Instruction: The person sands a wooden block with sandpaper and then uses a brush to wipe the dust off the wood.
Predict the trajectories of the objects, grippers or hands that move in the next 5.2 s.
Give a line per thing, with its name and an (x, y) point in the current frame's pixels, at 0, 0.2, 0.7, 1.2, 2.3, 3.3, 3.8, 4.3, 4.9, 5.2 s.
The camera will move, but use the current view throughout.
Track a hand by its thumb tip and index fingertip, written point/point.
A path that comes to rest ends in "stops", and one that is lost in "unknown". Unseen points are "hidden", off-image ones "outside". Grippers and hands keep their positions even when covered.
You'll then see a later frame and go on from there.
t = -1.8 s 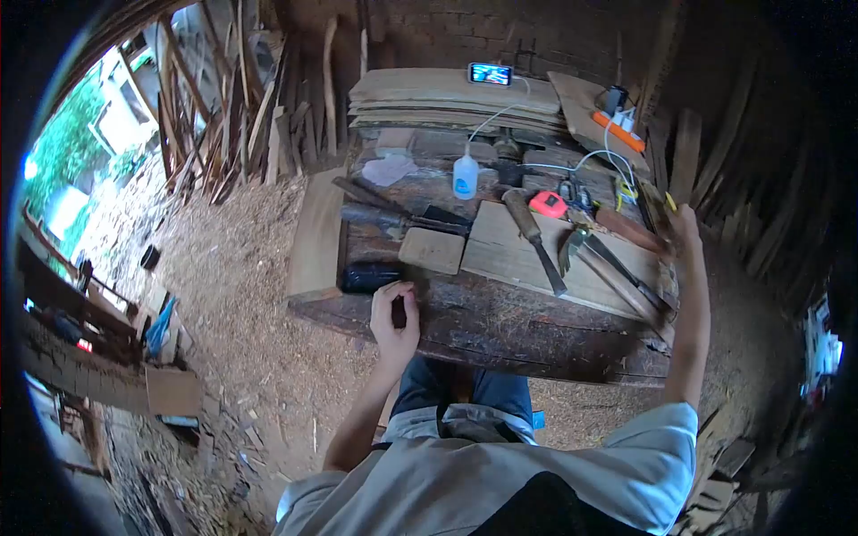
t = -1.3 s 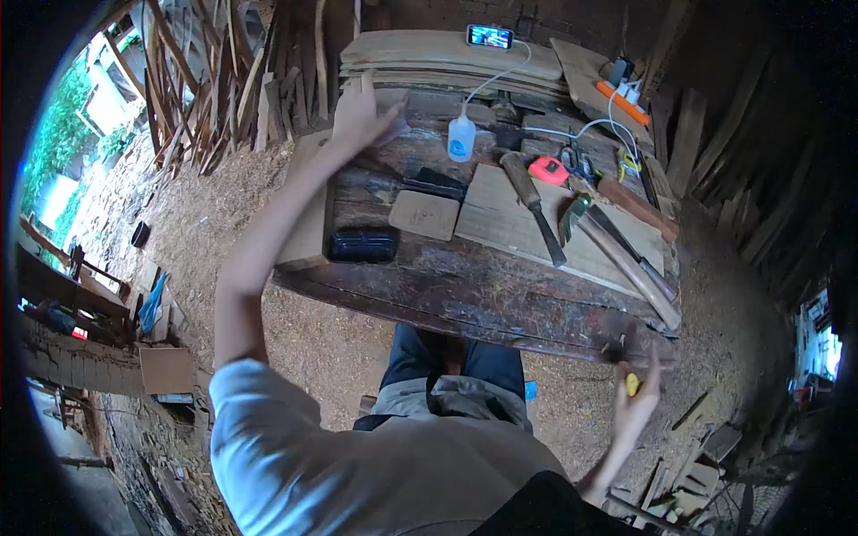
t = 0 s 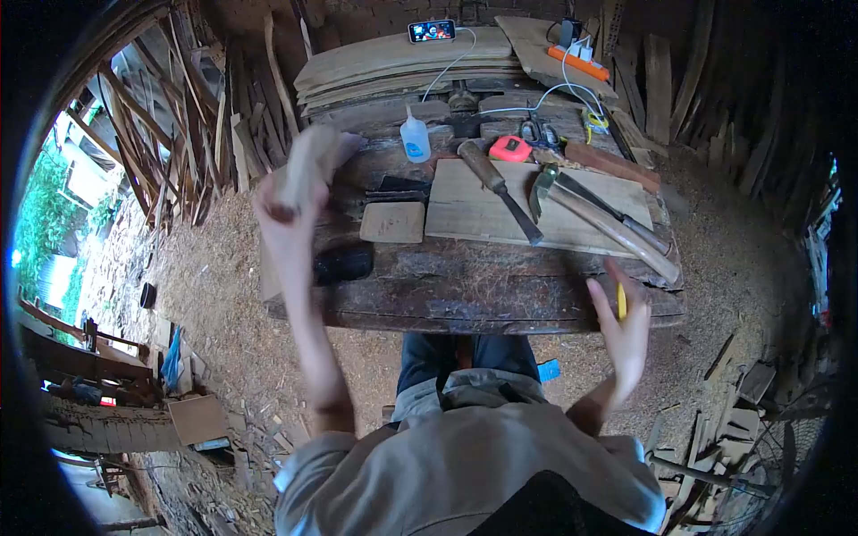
square wooden block: (307, 167) (397, 206) (495, 293) (485, 279) (482, 278) (478, 279) (471, 277) (473, 277) (479, 271) (481, 268)
yellow-handled paintbrush: (621, 303) (561, 274) (544, 286) (524, 262) (564, 223) (583, 245) stops
black sandpaper: (405, 186) (405, 186) (405, 186) (405, 186) (405, 186) (417, 175) (479, 263) (475, 259) (457, 262) (464, 261)
left hand: (311, 190)/(271, 179) (414, 231)/(359, 213) (464, 268)/(463, 259) (477, 317)/(452, 246) (475, 317)/(451, 243) (473, 317)/(439, 240) (474, 316)/(423, 233) (473, 312)/(427, 231) (468, 307)/(421, 232) (465, 306)/(424, 233)
right hand: (591, 284)/(615, 257) (527, 269)/(551, 222) (507, 297)/(527, 282) (500, 267)/(527, 285) (556, 234)/(572, 219) (445, 200)/(448, 192) (473, 310)/(468, 280) (468, 301)/(459, 272) (452, 302)/(448, 275) (453, 301)/(451, 275)

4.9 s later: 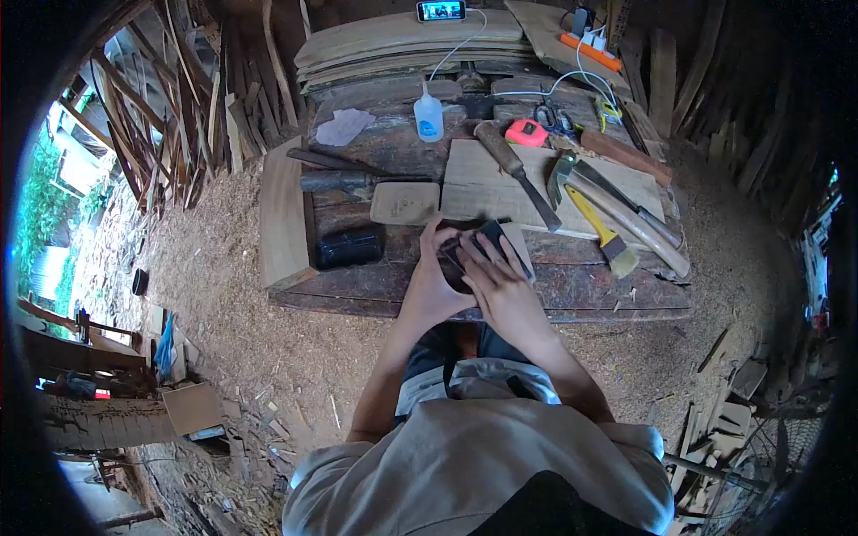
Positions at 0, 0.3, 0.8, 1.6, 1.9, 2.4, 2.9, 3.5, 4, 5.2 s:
black sandpaper: (476, 247) (483, 246) (477, 243) (488, 264) (479, 239) (476, 249) (482, 256) (479, 235) (486, 230) (506, 222)
left hand: (487, 294)/(440, 215) (484, 293)/(443, 216) (484, 292)/(439, 212) (489, 293)/(434, 209) (485, 291)/(427, 209) (486, 290)/(420, 209) (484, 290)/(421, 210) (489, 293)/(423, 208) (493, 299)/(432, 209) (493, 297)/(450, 218)
right hand: (472, 289)/(468, 261) (473, 288)/(471, 261) (469, 279)/(464, 253) (481, 302)/(477, 273) (469, 275)/(465, 248) (469, 289)/(463, 263) (479, 302)/(467, 272) (468, 277)/(462, 248) (473, 265)/(471, 236) (493, 250)/(491, 222)

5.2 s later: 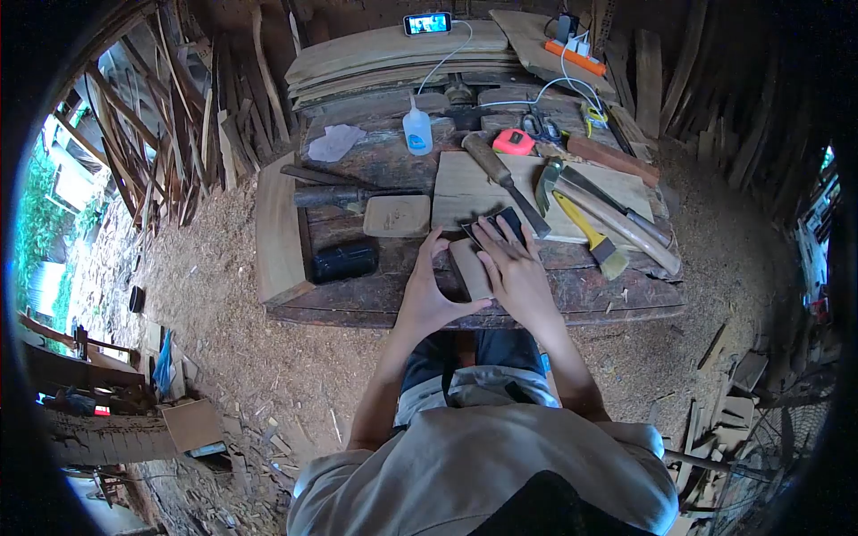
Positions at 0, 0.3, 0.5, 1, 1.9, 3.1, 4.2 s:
black sandpaper: (495, 230) (517, 275) (517, 246) (517, 266) (483, 240) (480, 249) (486, 280)
left hand: (486, 304)/(441, 228) (484, 302)/(453, 237) (485, 302)/(456, 238) (484, 303)/(442, 231) (481, 303)/(430, 226) (482, 302)/(415, 222) (477, 299)/(413, 221)
right hand: (484, 258)/(481, 231) (507, 311)/(504, 279) (505, 274)/(500, 244) (501, 297)/(500, 267) (469, 272)/(465, 244) (473, 289)/(465, 263) (481, 324)/(464, 302)

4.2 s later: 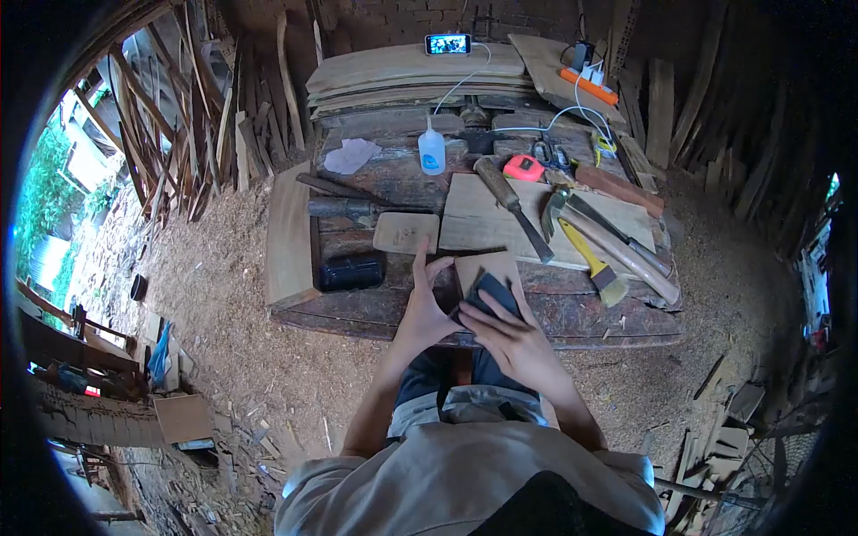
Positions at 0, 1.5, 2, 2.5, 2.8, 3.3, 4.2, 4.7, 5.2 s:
black sandpaper: (488, 300) (482, 254) (486, 257) (491, 273) (486, 302) (488, 281) (489, 291) (508, 301) (509, 290)
left hand: (478, 318)/(422, 239) (480, 319)/(433, 244) (476, 318)/(432, 243) (475, 317)/(436, 244) (472, 316)/(430, 241) (476, 318)/(427, 241) (475, 319)/(434, 243) (481, 320)/(439, 244) (481, 319)/(451, 254)
right hand: (481, 342)/(466, 319) (478, 291)/(474, 277) (472, 288)/(471, 271) (476, 303)/(474, 285) (473, 336)/(470, 315) (473, 316)/(466, 293) (476, 330)/(470, 305) (498, 336)/(493, 310) (499, 322)/(492, 300)

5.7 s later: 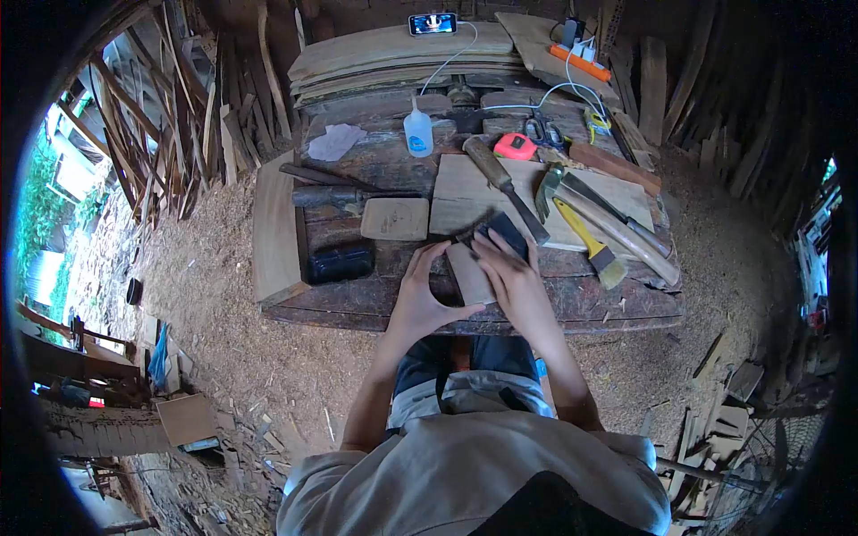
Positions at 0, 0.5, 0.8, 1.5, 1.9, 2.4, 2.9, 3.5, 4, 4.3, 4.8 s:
black sandpaper: (496, 239) (499, 231) (513, 273) (497, 267) (491, 260) (493, 263) (505, 265) (514, 259) (513, 256) (514, 230) (479, 235)
left hand: (478, 307)/(449, 242) (478, 308)/(452, 244) (479, 306)/(451, 242) (477, 304)/(451, 240) (476, 306)/(440, 233) (480, 308)/(424, 225) (478, 306)/(426, 226) (477, 306)/(429, 227) stops
right hand: (484, 267)/(478, 246) (488, 255)/(481, 235) (503, 308)/(498, 285) (487, 303)/(478, 278) (478, 292)/(472, 270) (483, 294)/(474, 271) (491, 293)/(485, 271) (505, 289)/(500, 263) (506, 284)/(503, 260) (503, 252)/(501, 233) (472, 263)/(468, 242)

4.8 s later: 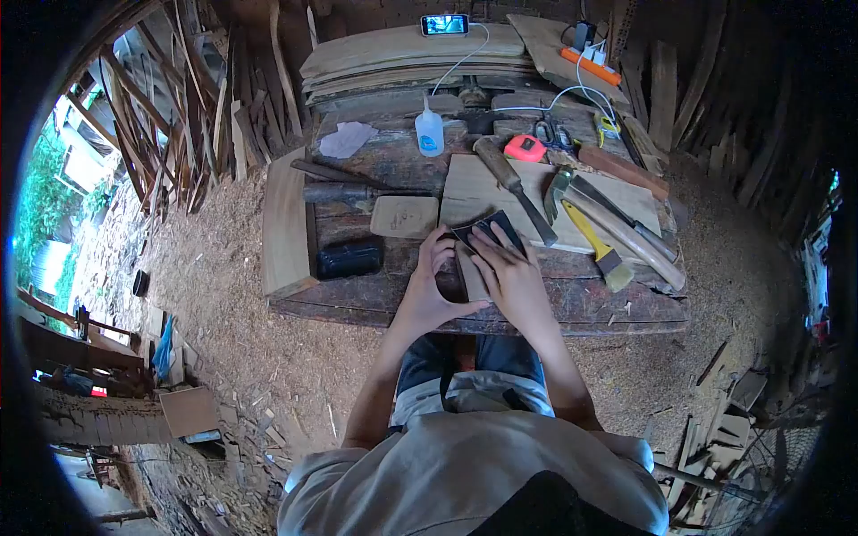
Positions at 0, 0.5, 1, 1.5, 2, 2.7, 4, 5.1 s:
black sandpaper: (488, 234) (465, 247) (470, 235) (463, 236) (477, 232) (504, 236) (518, 284) (494, 276)
left hand: (485, 308)/(443, 228) (474, 301)/(427, 224) (478, 306)/(424, 223) (477, 303)/(426, 224) (476, 305)/(427, 226) (481, 305)/(429, 225) (484, 306)/(444, 227) (480, 304)/(444, 229)
right hand: (480, 262)/(477, 241) (459, 283)/(451, 260) (464, 264)/(458, 240) (456, 264)/(452, 242) (468, 259)/(466, 235) (496, 265)/(496, 239) (510, 321)/(507, 291) (490, 319)/(484, 286)

